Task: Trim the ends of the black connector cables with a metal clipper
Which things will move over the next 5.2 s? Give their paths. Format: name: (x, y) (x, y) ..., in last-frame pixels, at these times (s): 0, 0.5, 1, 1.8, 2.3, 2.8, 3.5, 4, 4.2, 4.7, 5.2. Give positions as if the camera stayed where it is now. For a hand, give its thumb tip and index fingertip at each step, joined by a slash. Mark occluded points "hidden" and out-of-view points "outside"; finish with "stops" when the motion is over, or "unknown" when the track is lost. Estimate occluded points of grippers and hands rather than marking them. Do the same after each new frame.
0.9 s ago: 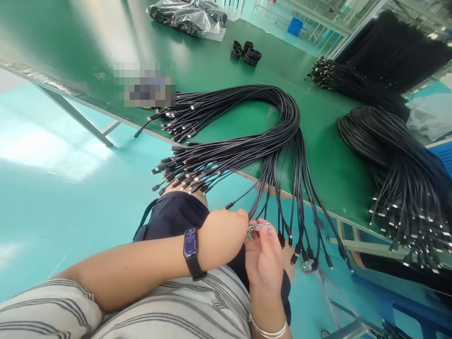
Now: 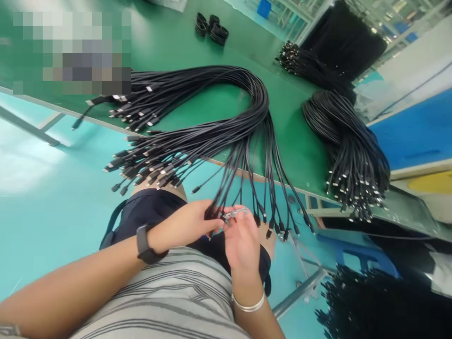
metal nail clipper: (234, 214) (253, 213) (251, 215) (254, 209) (241, 213) (239, 214) (241, 213) (244, 212) (256, 213) (246, 205) (259, 214)
left hand: (225, 221)/(219, 221) (225, 223)/(222, 223) (225, 219)/(222, 217) (227, 221)/(220, 221) (231, 221)/(220, 219) (234, 223)/(221, 223) (233, 224)/(222, 223) (219, 218)/(221, 218) (220, 217)/(217, 216) (217, 216)/(217, 225) (228, 224)/(218, 226)
right hand: (240, 210)/(238, 210) (247, 212)/(248, 209) (253, 213)/(251, 210) (253, 207)/(252, 204) (246, 211)/(244, 208) (242, 213)/(242, 210) (243, 210)/(242, 209) (244, 211)/(245, 207) (253, 213)/(254, 209) (251, 203)/(246, 201) (257, 213)/(257, 209)

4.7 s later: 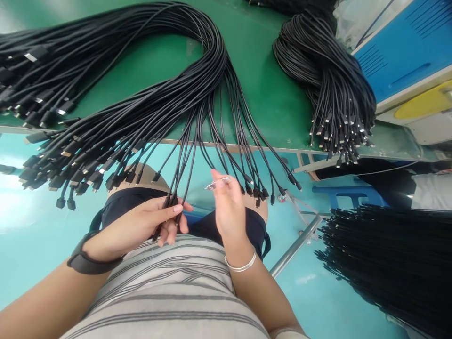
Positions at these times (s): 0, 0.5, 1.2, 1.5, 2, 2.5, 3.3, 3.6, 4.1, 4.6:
metal nail clipper: (218, 183) (230, 189) (206, 199) (207, 200) (210, 200) (206, 197) (209, 196) (260, 182) (203, 192) (213, 198)
left hand: (186, 204)/(191, 213) (197, 210)/(190, 214) (200, 210)/(196, 211) (200, 209)/(197, 211) (198, 211)/(190, 213) (195, 208)/(195, 210) (202, 214)/(200, 206) (191, 198)/(180, 196) (195, 204)/(198, 209) (202, 212)/(194, 213)
right hand: (222, 179)/(219, 179) (228, 189)/(228, 184) (207, 198)/(208, 193) (209, 198)/(210, 195) (209, 203)/(215, 193) (208, 198)/(209, 190) (211, 200)/(212, 191) (249, 184)/(252, 181) (201, 193)/(203, 187) (215, 196)/(215, 191)

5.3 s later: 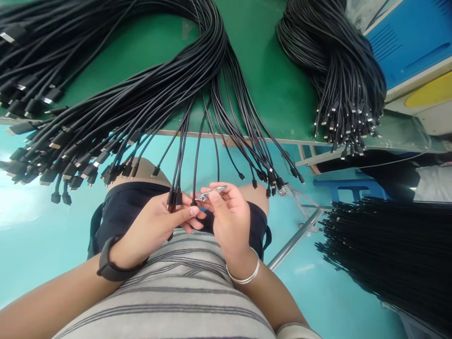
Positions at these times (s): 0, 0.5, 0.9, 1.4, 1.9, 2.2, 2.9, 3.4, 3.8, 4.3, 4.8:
metal nail clipper: (211, 193) (212, 191) (211, 191) (214, 190) (247, 181) (213, 187) (205, 182) (205, 183) (202, 183) (204, 183) (204, 187)
left hand: (203, 204)/(193, 204) (202, 202)/(198, 203) (201, 202)/(203, 201) (201, 202)/(204, 204) (190, 189)/(192, 194) (196, 194)/(195, 198) (196, 193)/(197, 201) (197, 192)/(192, 199) (199, 193)/(189, 200) (201, 193)/(187, 200) (195, 200)/(201, 205)
right hand: (211, 190)/(212, 187) (214, 188)/(214, 185) (214, 187)/(213, 183) (215, 188)/(214, 184) (239, 183)/(242, 178) (215, 185)/(215, 180) (206, 178)/(206, 176) (207, 179)/(208, 178) (202, 181)/(204, 177) (204, 178)/(205, 177) (203, 186)/(204, 180)

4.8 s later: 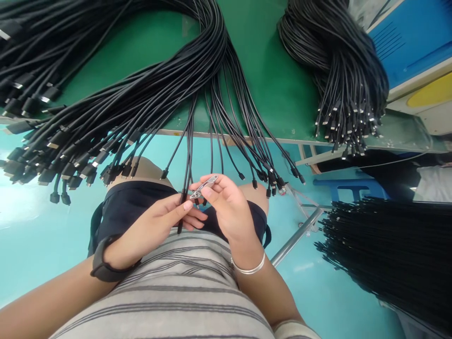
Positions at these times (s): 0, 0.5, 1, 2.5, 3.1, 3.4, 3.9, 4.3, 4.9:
metal nail clipper: (203, 187) (224, 182) (209, 202) (214, 200) (247, 182) (238, 178) (216, 182) stops
bunch of black connector cables: (190, 143) (195, 151) (173, 152) (176, 153) (200, 148) (199, 145) (198, 142) (196, 142) (194, 142)
left hand: (195, 200)/(201, 206) (195, 233)/(190, 238) (197, 215)/(189, 221) (199, 212)/(204, 216) (195, 198)/(186, 192) (206, 197)/(201, 195) (200, 197)/(203, 200) (200, 198)/(203, 199) (203, 198)/(201, 200)
right hand: (203, 186)/(204, 181) (219, 184)/(220, 177) (211, 206)/(213, 194) (217, 198)/(215, 194) (241, 183)/(242, 179) (238, 180)/(240, 170) (214, 182)/(217, 176) stops

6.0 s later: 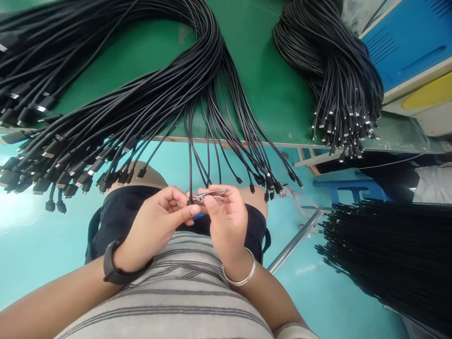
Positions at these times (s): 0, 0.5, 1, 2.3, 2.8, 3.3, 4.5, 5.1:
metal nail clipper: (210, 195) (210, 193) (210, 189) (200, 174) (201, 166) (215, 176) (214, 179) (212, 178)
bunch of black connector cables: (190, 151) (190, 151) (194, 132) hidden hidden hidden hidden hidden
bunch of black connector cables: hidden hidden hidden (175, 134) (181, 129) (187, 123) (196, 123) (197, 123)
left hand: (203, 206)/(188, 208) (205, 206)/(186, 208) (189, 198)/(177, 190) (158, 173)/(151, 161) unknown
right hand: (205, 195)/(211, 191) (207, 190)/(210, 188) (206, 191)/(208, 185) (201, 169)/(197, 171) (205, 158)/(201, 162) (218, 171)/(213, 173) (217, 178)/(218, 176) (215, 176)/(216, 174)

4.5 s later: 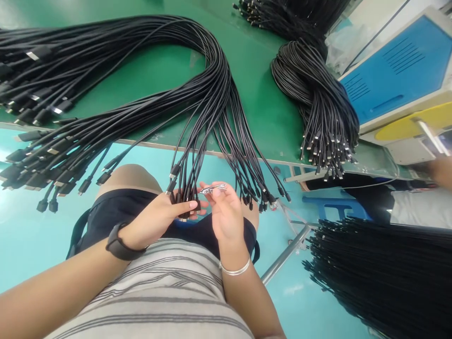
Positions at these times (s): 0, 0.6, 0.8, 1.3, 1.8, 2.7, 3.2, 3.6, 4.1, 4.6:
metal nail clipper: (212, 188) (210, 188) (215, 186) (214, 186) (217, 190) (214, 189) (216, 190) (214, 191) (216, 190) (230, 187)
left hand: (200, 201)/(203, 198) (198, 194)/(195, 190) (199, 197)/(201, 192) (207, 198)/(203, 194) (203, 197)/(201, 196) (203, 197)/(200, 195) (204, 197)/(200, 196) (207, 200)/(200, 200) (208, 201)/(200, 200) (201, 205)/(199, 205)
right hand: (215, 188)/(215, 186) (213, 186)/(214, 184) (217, 185)/(216, 182) (212, 187)/(213, 183) (215, 187)/(218, 186) (213, 185)/(215, 186) (216, 185)/(217, 187) (213, 188)/(215, 188) (216, 187)/(217, 187) (221, 189)/(225, 185)

